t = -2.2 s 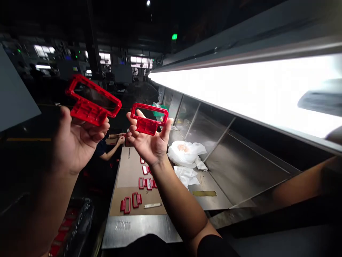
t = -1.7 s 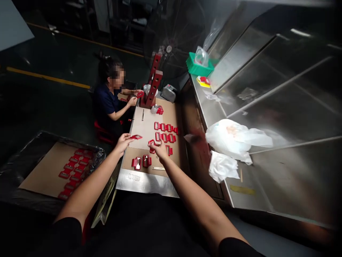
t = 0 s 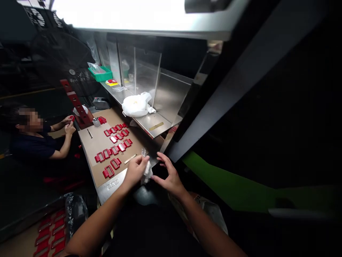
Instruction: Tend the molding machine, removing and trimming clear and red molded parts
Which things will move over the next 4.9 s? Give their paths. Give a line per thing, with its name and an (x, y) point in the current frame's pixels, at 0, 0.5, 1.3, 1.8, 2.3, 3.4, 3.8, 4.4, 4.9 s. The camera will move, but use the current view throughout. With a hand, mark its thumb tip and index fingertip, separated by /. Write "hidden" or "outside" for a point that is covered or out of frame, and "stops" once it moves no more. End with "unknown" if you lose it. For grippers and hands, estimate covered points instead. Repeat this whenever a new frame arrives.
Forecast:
white wiping cloth: (147, 171) (216, 225) (243, 222) (247, 252) outside hidden hidden outside outside
left hand: (148, 155)/(144, 165) (217, 231)/(204, 208) (243, 218)/(230, 198) (243, 225)/(234, 210) outside outside outside outside outside
right hand: (154, 174)/(157, 157) (227, 212)/(216, 216) (270, 232)/(252, 211) outside outside unknown

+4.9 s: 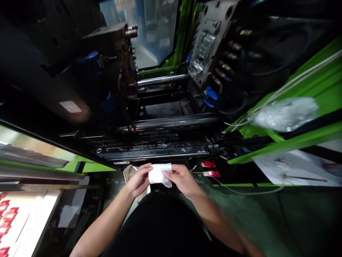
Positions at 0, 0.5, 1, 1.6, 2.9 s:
white wiping cloth: (160, 174) (156, 171) (156, 173) (152, 171) (160, 172)
left hand: (153, 167)/(152, 169) (146, 167)/(145, 165) (142, 168)/(143, 168) (146, 168)/(142, 154) (151, 168)/(150, 153)
right hand: (162, 172)/(159, 171) (163, 171)/(160, 170) (163, 168)/(163, 163) (165, 166)/(161, 160) (170, 172)/(165, 165)

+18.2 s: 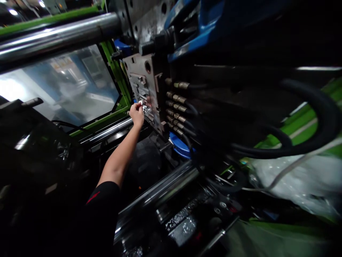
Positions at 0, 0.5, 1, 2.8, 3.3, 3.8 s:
white wiping cloth: (141, 104) (148, 109) (222, 251) hidden hidden hidden
left hand: (141, 106)/(142, 105) (147, 111)/(148, 111) (221, 243)/(202, 220) unknown

